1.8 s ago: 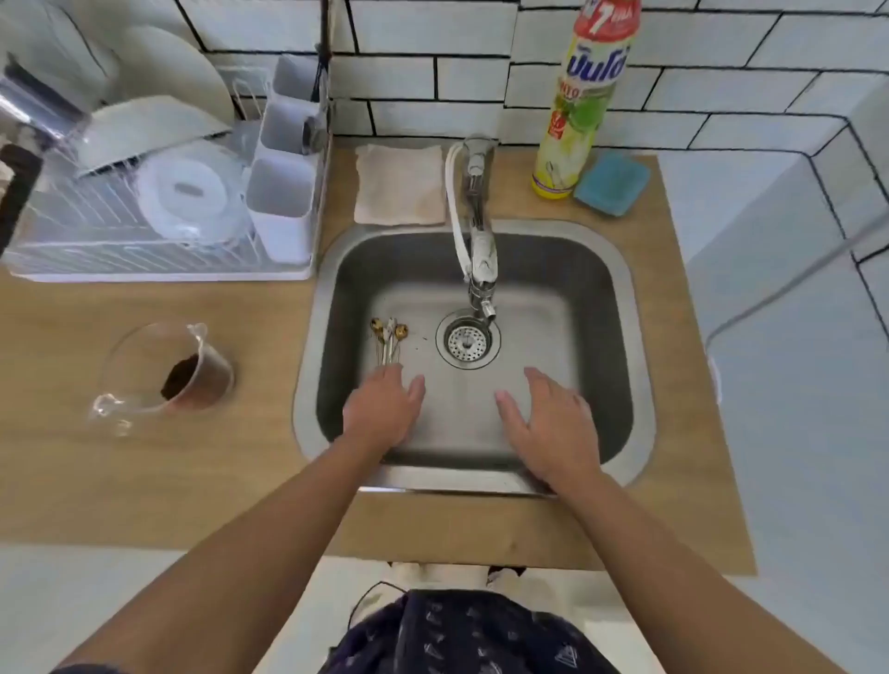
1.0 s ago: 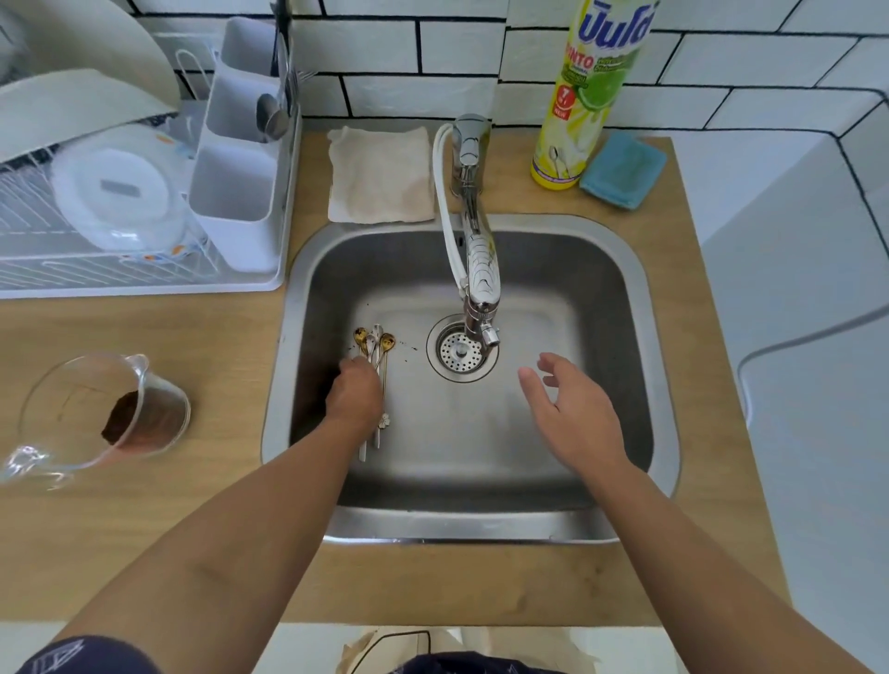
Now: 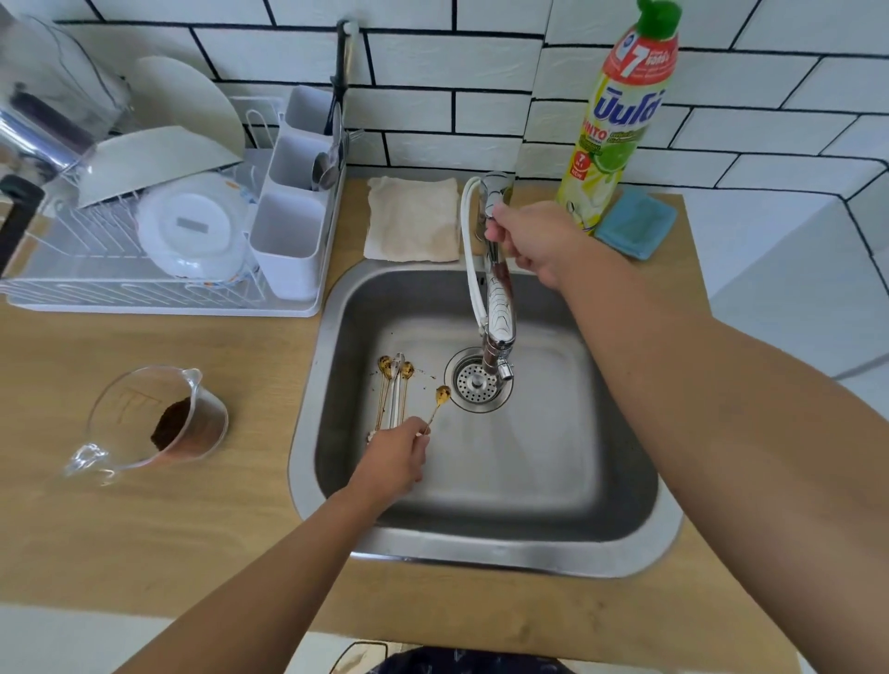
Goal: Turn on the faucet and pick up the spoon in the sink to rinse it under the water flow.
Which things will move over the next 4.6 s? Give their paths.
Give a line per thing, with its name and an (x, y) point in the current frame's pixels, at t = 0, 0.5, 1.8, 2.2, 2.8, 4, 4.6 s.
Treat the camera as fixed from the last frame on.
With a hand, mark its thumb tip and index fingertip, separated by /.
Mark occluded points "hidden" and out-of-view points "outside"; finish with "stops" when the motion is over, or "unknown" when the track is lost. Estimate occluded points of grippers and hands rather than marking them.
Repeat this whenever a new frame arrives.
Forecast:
small gold spoon with flower end: (432, 418) (444, 425) (470, 424) (465, 423) (466, 416) stops
left hand: (423, 434)/(428, 431) (438, 435)/(440, 444) (470, 421)/(476, 434) (460, 428)/(457, 446) (460, 422)/(458, 439) (459, 412)/(459, 438) (458, 414)/(460, 440)
right hand: (496, 209)/(487, 229) (500, 195)/(489, 209) (487, 383)/(486, 386) (463, 402)/(466, 397) (475, 390)/(469, 392) (481, 383)/(470, 391) (482, 379)/(469, 388)

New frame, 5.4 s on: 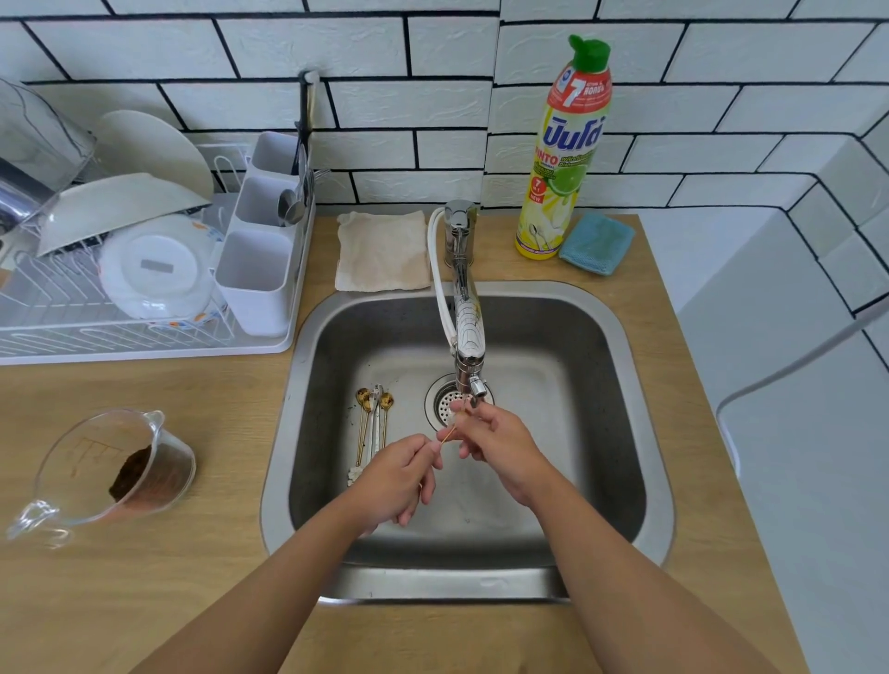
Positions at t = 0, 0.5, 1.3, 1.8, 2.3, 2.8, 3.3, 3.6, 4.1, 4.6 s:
small gold spoon with flower end: (442, 441) (449, 447) (444, 445) (493, 409) (494, 411) (491, 408) (497, 405) (492, 403) (490, 407) (506, 403)
left hand: (435, 442)/(439, 467) (448, 454)/(450, 474) (434, 451)/(442, 468) (463, 416)/(463, 417) (459, 409)/(474, 416) (473, 407)/(468, 424) (467, 402)/(470, 426) (472, 398)/(456, 437) (479, 409)/(459, 435) (474, 405)/(481, 414)
right hand: (454, 417)/(448, 413) (449, 416)/(460, 425) (462, 408)/(453, 421) (514, 397)/(501, 403) (520, 399)/(505, 403) (513, 396)/(503, 401) (512, 386)/(512, 391) (505, 385)/(503, 392) (503, 387)/(509, 396) (521, 384)/(521, 388)

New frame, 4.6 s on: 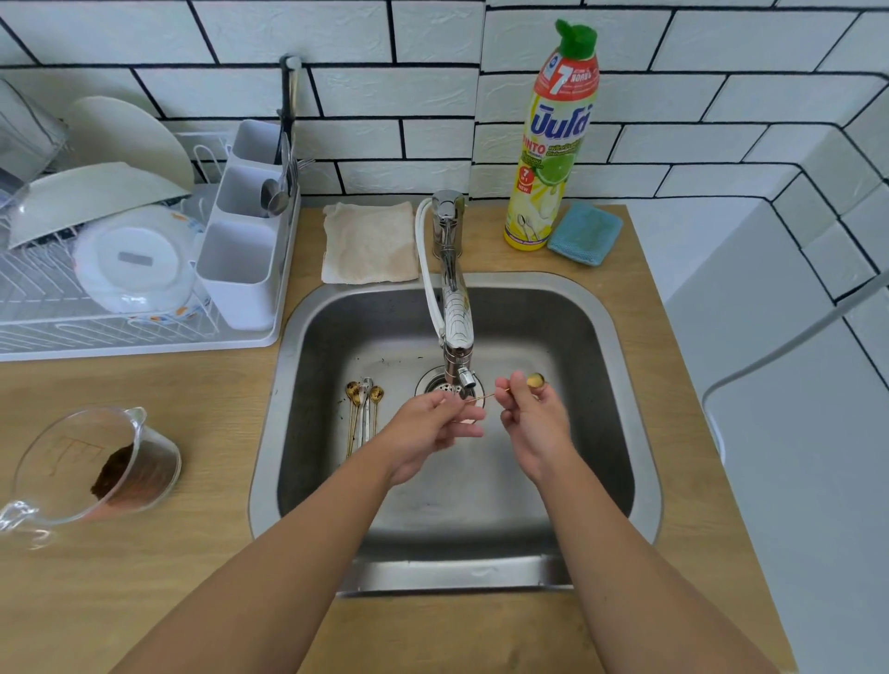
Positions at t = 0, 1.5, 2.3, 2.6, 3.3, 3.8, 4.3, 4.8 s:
small gold spoon with flower end: (496, 395) (467, 397) (454, 411) (454, 411) (439, 421) (449, 418) (436, 421) (439, 424)
left hand: (463, 397)/(471, 406) (443, 423)/(452, 447) (425, 439)/(426, 450) (444, 423)/(434, 458) (431, 432)/(425, 447) (432, 434)/(427, 451) (423, 423)/(431, 450) (431, 427)/(431, 460)
right hand: (510, 375)/(510, 379) (464, 394)/(458, 398) (456, 395)/(452, 404) (446, 399)/(442, 417) (428, 427)/(429, 424) (462, 391)/(453, 406) (432, 415)/(434, 415) (431, 421)/(432, 423)

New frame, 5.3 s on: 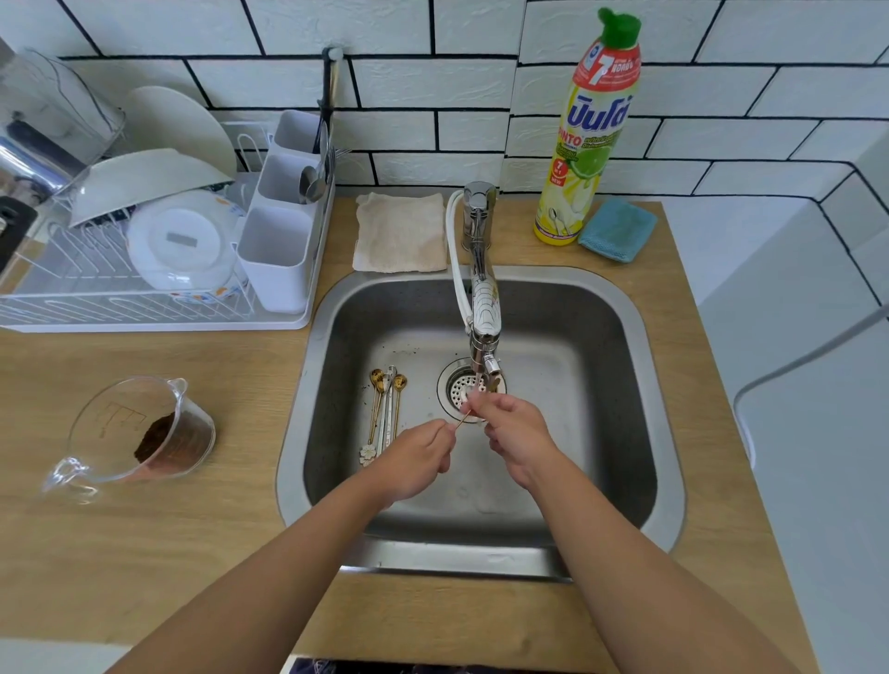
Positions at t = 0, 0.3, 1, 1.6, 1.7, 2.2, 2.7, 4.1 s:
small gold spoon with flower end: (461, 421) (462, 429) (453, 426) (451, 429) (448, 427) (446, 423) (453, 421) (508, 383)
left hand: (451, 425)/(450, 455) (453, 436)/(454, 463) (447, 426)/(440, 461) (439, 437)/(429, 463) (437, 430)/(432, 459) (440, 427)/(430, 456) (442, 422)/(440, 449) (486, 387)/(480, 394)
right hand: (465, 396)/(462, 405) (465, 401)/(486, 385) (480, 387)/(470, 397) (468, 387)/(462, 402) (476, 384)/(461, 396) (468, 390)/(465, 376) (453, 396)/(454, 393) (518, 367)/(517, 372)

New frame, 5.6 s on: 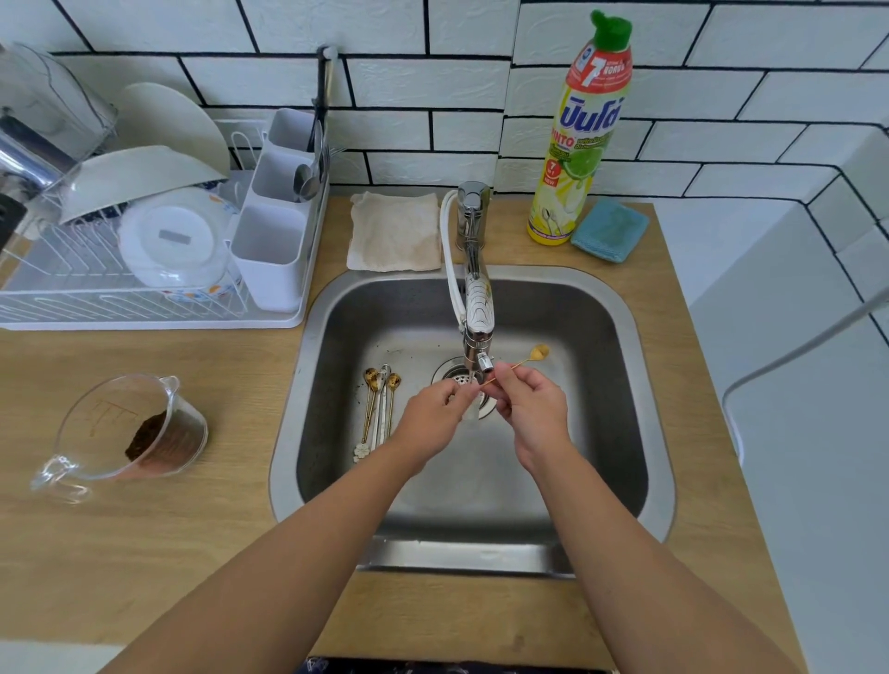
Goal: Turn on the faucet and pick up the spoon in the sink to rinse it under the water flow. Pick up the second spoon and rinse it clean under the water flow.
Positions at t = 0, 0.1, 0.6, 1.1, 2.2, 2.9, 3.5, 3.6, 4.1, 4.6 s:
small gold spoon with flower end: (496, 378) (505, 375) (500, 395) (523, 402) (503, 400) (492, 409) (499, 404) (496, 404) stops
small gold spoon with flower end: (390, 418) (390, 418) (390, 418) (391, 412) (453, 420) (446, 418) stops
left hand: (475, 380)/(463, 410) (467, 390)/(473, 406) (480, 414)/(476, 447) (386, 413)/(380, 409) (456, 424)/(454, 438) (446, 429)/(450, 449) (444, 431)/(455, 449) (442, 429)/(454, 447) (442, 415)/(437, 441) (439, 420)/(435, 445)
right hand: (496, 366)/(492, 371) (505, 364)/(502, 371) (499, 373)/(492, 378) (510, 372)/(501, 375) (466, 386)/(466, 390) (460, 391)/(456, 390) (461, 383)/(463, 392) (473, 380)/(461, 391) (452, 394)/(458, 383) (452, 391)/(456, 387)

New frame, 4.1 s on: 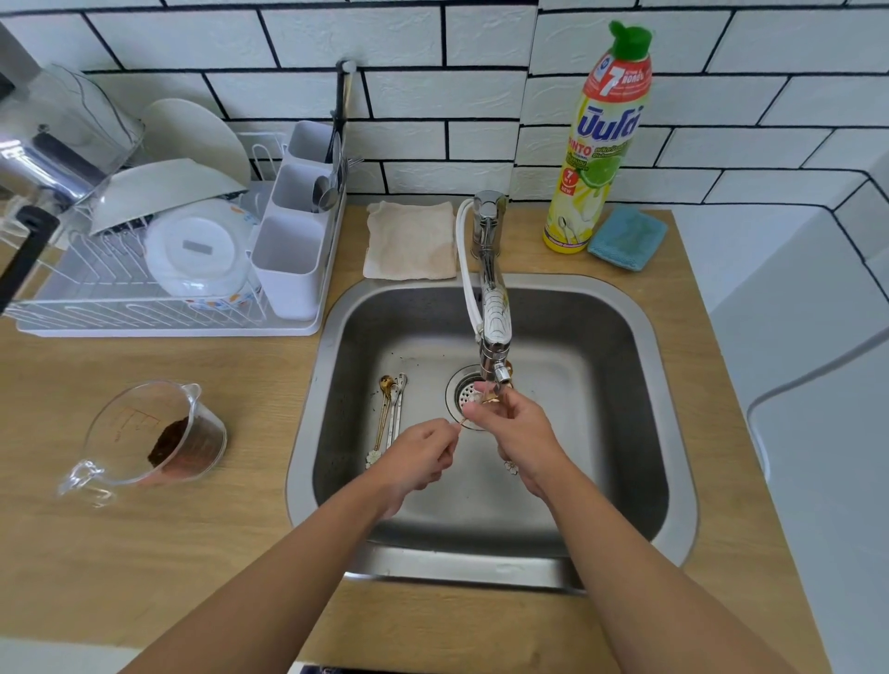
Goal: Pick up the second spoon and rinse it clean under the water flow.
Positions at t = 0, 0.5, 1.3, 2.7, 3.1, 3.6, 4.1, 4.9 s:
small gold spoon with flower end: (508, 417) (508, 418) (507, 419) (507, 424) (556, 412) (555, 408) (559, 413) (562, 405)
small gold spoon with flower end: (461, 424) (459, 425) (462, 428) (463, 429) (518, 393) stops
left hand: (457, 424)/(452, 450) (454, 429)/(450, 455) (454, 427)/(461, 455) (457, 430)/(460, 457) (486, 398)/(489, 399) (490, 390)/(485, 403) (501, 397)/(486, 408) (494, 392)/(485, 426)
right hand: (467, 403)/(473, 392) (467, 400)/(471, 396) (458, 409)/(466, 385) (480, 393)/(469, 415) (538, 380)/(526, 390) (538, 377)/(529, 389) (537, 379)/(528, 393) (533, 369)/(526, 386)

